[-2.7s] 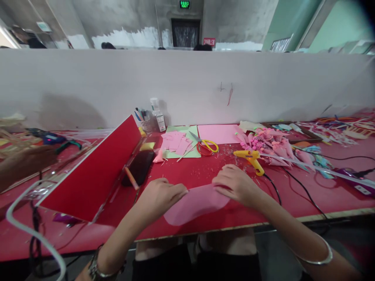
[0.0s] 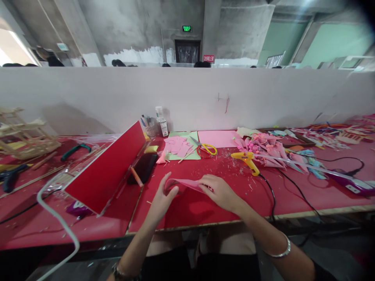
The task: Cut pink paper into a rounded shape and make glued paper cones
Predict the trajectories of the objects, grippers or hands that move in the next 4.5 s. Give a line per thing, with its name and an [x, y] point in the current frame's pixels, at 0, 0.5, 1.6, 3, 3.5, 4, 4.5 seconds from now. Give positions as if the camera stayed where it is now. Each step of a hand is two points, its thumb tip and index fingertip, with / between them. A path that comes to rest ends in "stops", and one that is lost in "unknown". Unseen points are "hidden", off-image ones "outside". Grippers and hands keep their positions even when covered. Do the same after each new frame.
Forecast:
round pink paper sheet: [187, 185] [188, 181] [201, 194] [199, 192] [199, 192] [204, 190] [207, 189]
orange marker pen: [137, 176] [137, 176] [137, 176] [225, 224] [216, 202] [212, 187] [196, 172]
left hand: [176, 184]/[170, 173] [182, 181]/[165, 164] [187, 208]/[193, 196] [206, 233]/[201, 231] [175, 223]/[172, 232] [195, 208]/[190, 198] [192, 201]/[191, 195]
right hand: [200, 185]/[196, 187] [199, 181]/[198, 183] [197, 207]/[192, 188] [204, 223]/[198, 227] [206, 196]/[199, 195] [204, 188]/[200, 179] [188, 172]/[189, 175]

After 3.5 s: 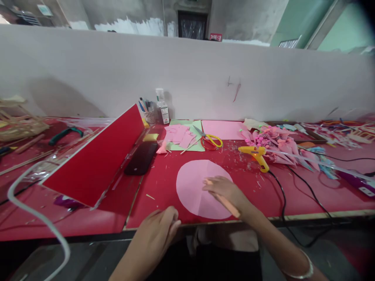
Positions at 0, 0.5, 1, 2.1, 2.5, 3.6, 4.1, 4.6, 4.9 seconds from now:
round pink paper sheet: [204, 189] [210, 186] [212, 185] stops
orange marker pen: [224, 201] [216, 181] [196, 160] [194, 157] [203, 152] [195, 168] [196, 167] [204, 158] [211, 154]
left hand: [178, 224]/[174, 232] [198, 204]/[193, 193] [195, 196]/[194, 190] [194, 197]/[196, 192] [194, 197]/[196, 192] [197, 205]/[198, 201] stops
right hand: [213, 193]/[204, 192] [211, 184]/[205, 174] [191, 165]/[193, 169] [193, 163]/[197, 167] [201, 155]/[205, 159] [192, 175]/[195, 178] [194, 173]/[197, 177] [201, 161]/[205, 166] [207, 156]/[210, 160]

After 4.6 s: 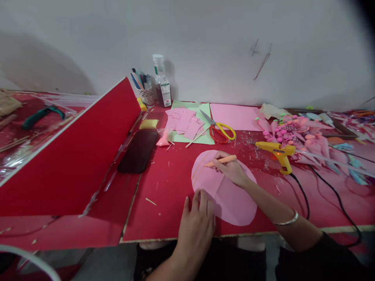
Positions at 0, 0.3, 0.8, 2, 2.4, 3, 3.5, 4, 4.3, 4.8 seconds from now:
round pink paper sheet: [224, 187] [224, 187] [224, 187] [224, 187] [224, 187] [223, 178] stops
orange marker pen: [221, 161] [228, 154] [238, 157] [231, 157] [243, 151] [223, 180] [217, 183] [222, 171] [230, 156] [238, 148]
left hand: [209, 212]/[207, 201] [209, 212]/[207, 202] [211, 217]/[212, 207] [212, 219]/[214, 205] [211, 220]/[213, 205] [214, 216]/[214, 204] stops
right hand: [213, 160]/[217, 165] [220, 153]/[223, 158] [226, 155]/[227, 160] [224, 155]/[227, 160] [236, 148]/[237, 152] [214, 177]/[214, 180] [210, 184]/[211, 187] [214, 169]/[217, 175] [222, 155]/[223, 159] [231, 146]/[232, 150]

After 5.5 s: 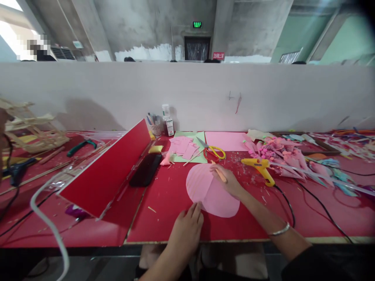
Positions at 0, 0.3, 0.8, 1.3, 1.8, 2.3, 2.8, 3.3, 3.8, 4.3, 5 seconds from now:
orange marker pen: [220, 174] [217, 193] [211, 192] [218, 167] [198, 179] [198, 180] [200, 180] [201, 179] [213, 174] [230, 169] [235, 167]
left hand: [198, 224]/[201, 215] [188, 219]/[197, 213] [196, 213]/[203, 203] [207, 207]/[208, 198] [207, 209]/[206, 201] [206, 206]/[203, 201] [205, 205]/[203, 197] [202, 204]/[202, 201] [201, 205]/[200, 202] stops
right hand: [215, 174]/[211, 170] [214, 197]/[210, 187] [212, 191]/[208, 186] [209, 164]/[213, 172] [190, 179]/[195, 183] [191, 180]/[196, 185] [193, 180]/[197, 184] [193, 180]/[198, 184] [205, 175]/[211, 179] [222, 169]/[227, 174] [229, 167]/[232, 171]

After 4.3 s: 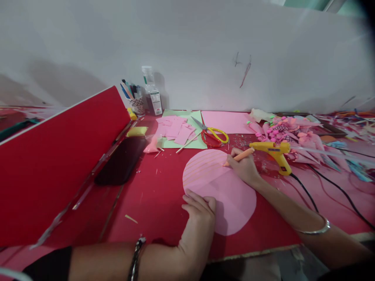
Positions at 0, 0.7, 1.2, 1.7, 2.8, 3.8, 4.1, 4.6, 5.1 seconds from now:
orange marker pen: [239, 157] [245, 153] [248, 152] [199, 175] [218, 167] [248, 155] [253, 155] [206, 181] [205, 184]
left hand: [197, 207]/[198, 200] [199, 207]/[200, 202] [202, 207]/[202, 198] [207, 206]/[205, 197] [205, 208]/[203, 203] [200, 210]/[202, 202] [202, 210]/[201, 200] [210, 209]/[208, 197] [209, 210]/[205, 201]
right hand: [228, 156]/[235, 163] [236, 154]/[241, 159] [239, 151]/[244, 158] [187, 175]/[195, 181] [206, 167]/[216, 172] [241, 157]/[246, 161] [241, 153]/[247, 160] [191, 185]/[195, 187] [192, 189]/[199, 192]

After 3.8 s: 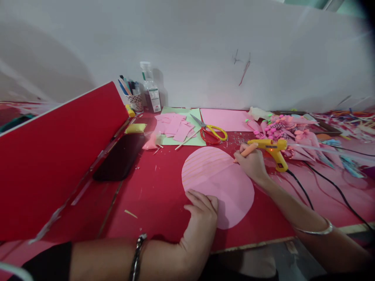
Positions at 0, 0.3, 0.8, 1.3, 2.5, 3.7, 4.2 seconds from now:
orange marker pen: [246, 151] [251, 151] [205, 177] [203, 180] [245, 162] [259, 167] [236, 205]
left hand: [199, 205]/[200, 198] [200, 205]/[199, 196] [209, 204]/[206, 192] [207, 206]/[203, 196] [203, 211]/[201, 201] [202, 212]/[203, 195] [212, 239]/[215, 218]
right hand: [239, 154]/[244, 158] [240, 149]/[245, 157] [190, 181]/[194, 182] [191, 185]/[198, 187] [232, 162]/[240, 168] [243, 162]/[243, 164] [221, 204]/[221, 204]

